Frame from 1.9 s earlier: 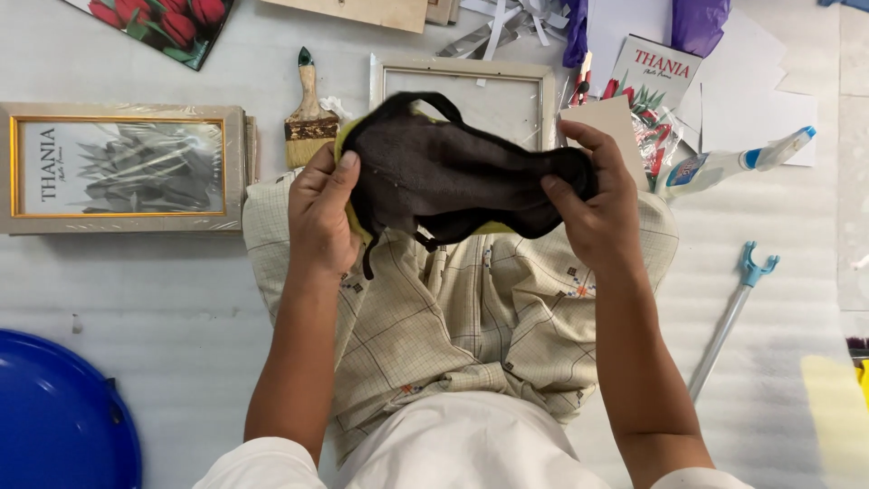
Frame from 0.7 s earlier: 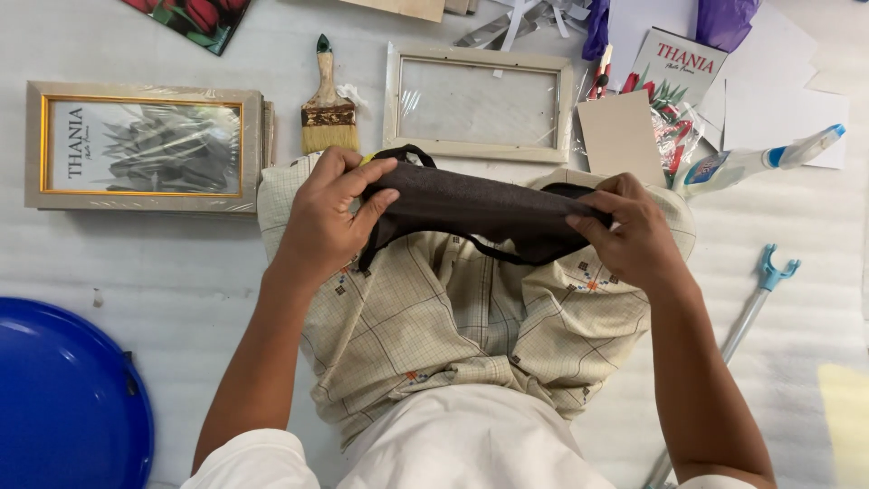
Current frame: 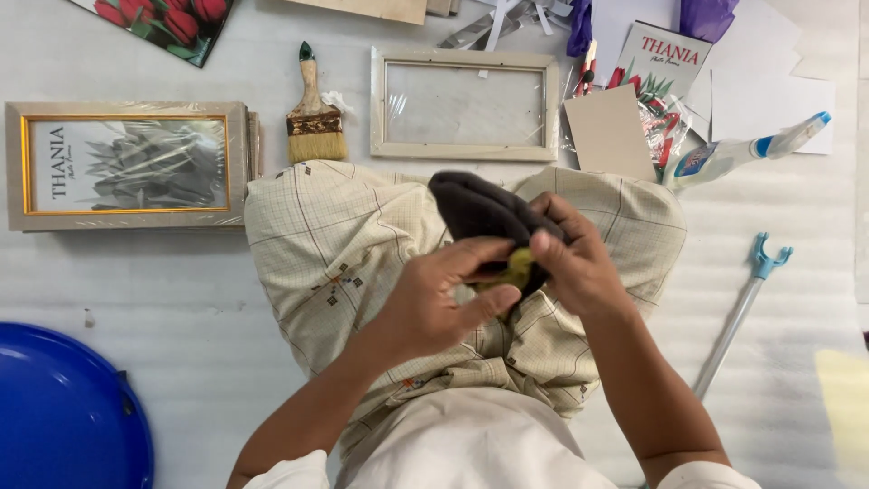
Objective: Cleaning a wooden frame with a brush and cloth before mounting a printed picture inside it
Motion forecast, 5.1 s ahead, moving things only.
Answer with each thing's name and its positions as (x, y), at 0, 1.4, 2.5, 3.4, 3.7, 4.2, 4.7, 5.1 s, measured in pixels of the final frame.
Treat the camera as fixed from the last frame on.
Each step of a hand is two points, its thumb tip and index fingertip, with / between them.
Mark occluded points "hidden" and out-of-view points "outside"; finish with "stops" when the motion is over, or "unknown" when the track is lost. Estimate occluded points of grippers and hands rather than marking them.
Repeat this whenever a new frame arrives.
dark grey and yellow cloth: (492, 228) (494, 276) (413, 109) (404, 136) (420, 96) (436, 139) (452, 90) (461, 136)
left hand: (502, 284)/(503, 248) (475, 270)/(482, 267) (379, 137)/(373, 128) (375, 132)/(378, 127) (380, 142)/(383, 132) (381, 145)/(373, 96) stops
right hand: (526, 229)/(525, 228) (510, 286)/(501, 265) (414, 137)/(408, 118) (413, 155)/(408, 154) (423, 114)/(418, 112) (442, 157)/(432, 149) (458, 112)/(448, 97) (467, 156)/(457, 142)

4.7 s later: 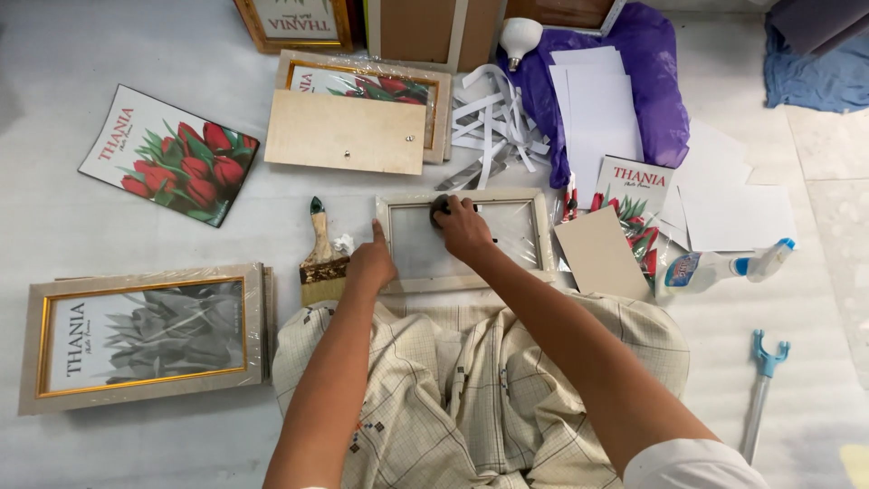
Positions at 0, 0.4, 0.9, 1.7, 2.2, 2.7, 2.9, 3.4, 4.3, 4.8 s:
dark grey and yellow cloth: (443, 211) (456, 250) (460, 211) (480, 211) (497, 212) (514, 250) (522, 235) (519, 243) (527, 259) (531, 203)
right hand: (451, 229)/(439, 216) (464, 267)/(453, 256) (468, 229)/(457, 218) (485, 233)/(479, 225) (504, 230)/(495, 225) (515, 264)/(514, 260) (515, 235)/(522, 232) (514, 228)/(527, 229) (524, 239)/(541, 238) (539, 200)/(556, 202)

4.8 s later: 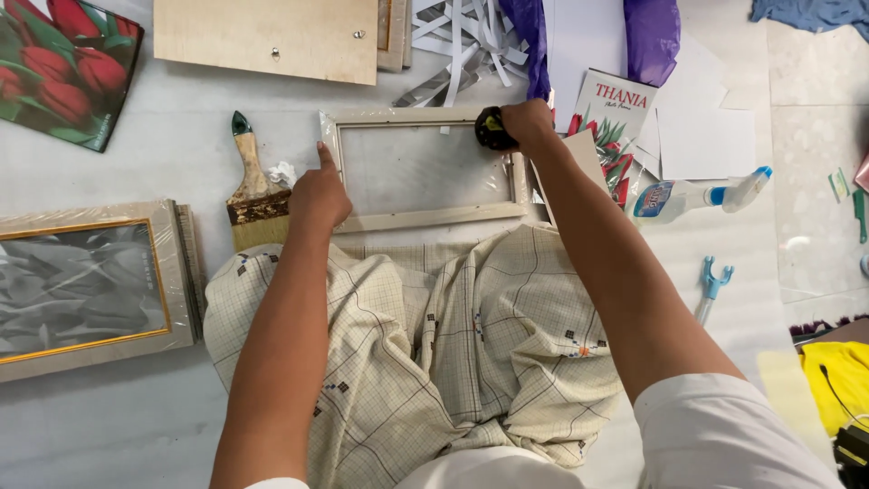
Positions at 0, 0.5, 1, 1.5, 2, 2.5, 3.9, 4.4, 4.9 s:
dark grey and yellow cloth: (494, 129) (492, 206) (479, 150) (444, 172) (420, 165) (399, 133) (363, 186) (409, 161) (408, 161)
right hand: (504, 126)/(520, 130) (484, 183)/(502, 191) (487, 125)/(491, 134) (463, 182)/(451, 182) (436, 184)/(426, 179) (405, 147)/(399, 137) (374, 207)/(371, 202) (419, 188)/(410, 176) (405, 184)/(410, 174)

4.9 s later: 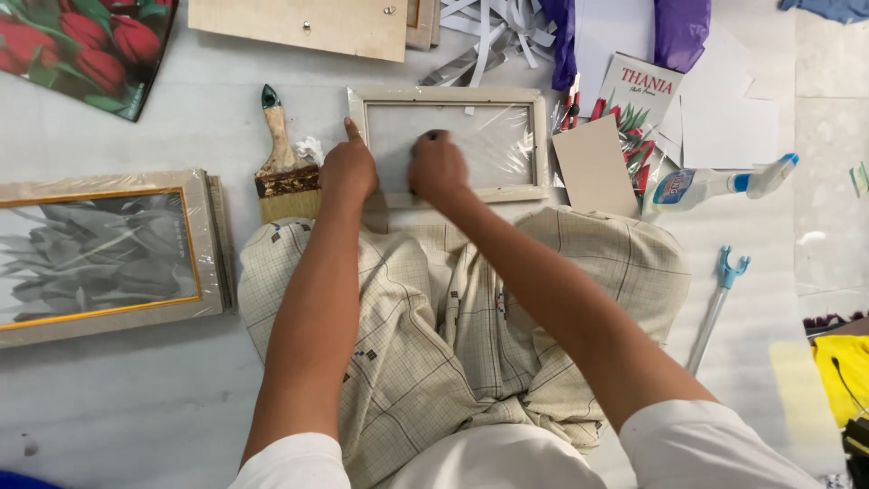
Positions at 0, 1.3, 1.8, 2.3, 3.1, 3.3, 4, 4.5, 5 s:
dark grey and yellow cloth: (426, 143) (511, 151) (371, 115) (519, 141) (328, 81) (244, 72) (260, 77) stops
small white tissue: (308, 149) (308, 149) (308, 149) (308, 149) (308, 149) (308, 149) (314, 137) (319, 128) (484, 179)
left hand: (359, 175)/(344, 124) (355, 177)/(339, 127) (354, 179)/(337, 125) (355, 169)/(337, 118) (366, 100)/(326, 76) (263, 62)/(231, 58) (271, 134)/(268, 131) (309, 135)/(294, 124) (468, 193)/(450, 185)
right hand: (423, 165)/(428, 155) (508, 165)/(503, 157) (378, 145)/(374, 134) (516, 145)/(515, 133) (483, 157)/(459, 124) (492, 146)/(467, 133) (490, 137)/(479, 133) (493, 155)/(484, 149) (475, 174)/(470, 173)

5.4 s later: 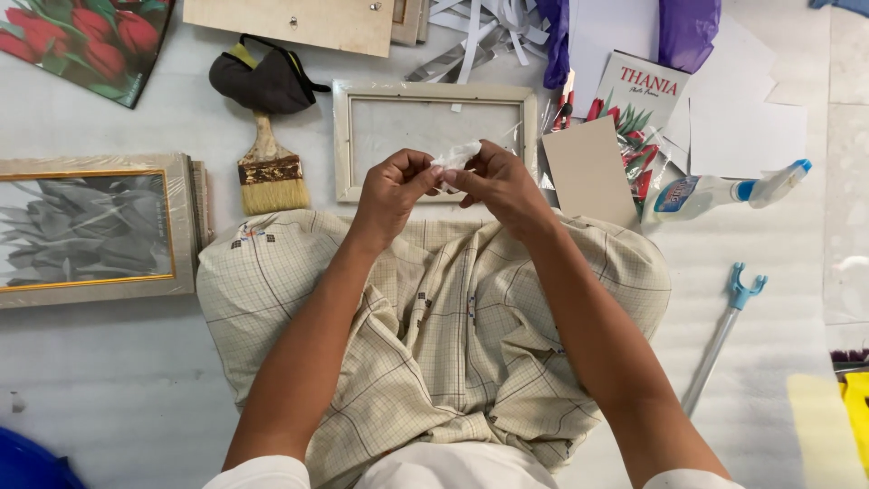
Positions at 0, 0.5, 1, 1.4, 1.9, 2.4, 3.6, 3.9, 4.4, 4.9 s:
small white tissue: (455, 159) (453, 162) (454, 172) (465, 170) (459, 180) (458, 182) (454, 179) (466, 186) (458, 180) (419, 176)
left hand: (439, 167)/(436, 167) (439, 170)/(434, 155) (432, 167)/(433, 164) (443, 182)/(438, 171) (439, 172)/(423, 148) (443, 180)/(449, 172) (439, 176)/(436, 162) (449, 180)/(446, 175) (447, 177)/(445, 172) (336, 113)/(302, 84)
right hand: (449, 174)/(457, 168) (457, 177)/(464, 166) (461, 186)/(471, 178) (496, 151)/(491, 150) (468, 172)/(484, 144) (464, 187)/(465, 178) (462, 190)/(460, 179) (461, 189)/(459, 178) (457, 183)/(455, 174) (424, 183)/(422, 172)

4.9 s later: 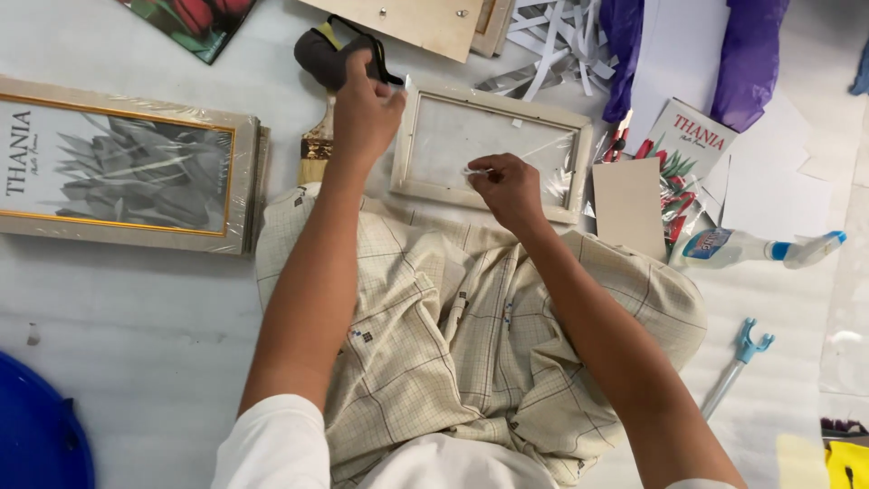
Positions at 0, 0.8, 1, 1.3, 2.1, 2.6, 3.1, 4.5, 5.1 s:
small white tissue: (475, 171) (416, 95) (417, 93) (418, 170) (434, 169) (448, 101) (459, 179) (497, 108) (495, 180)
left hand: (405, 93)/(377, 58) (404, 131)/(392, 111) (404, 132)/(393, 111) (408, 131)/(398, 112) stops
right hand: (471, 179)/(470, 168) (420, 99)/(419, 100) (422, 99)/(419, 100) (425, 174)/(423, 173) (439, 165)/(436, 168) (452, 103)/(450, 105) (464, 177)/(459, 177) (502, 111)/(498, 111) (501, 179)/(498, 179)

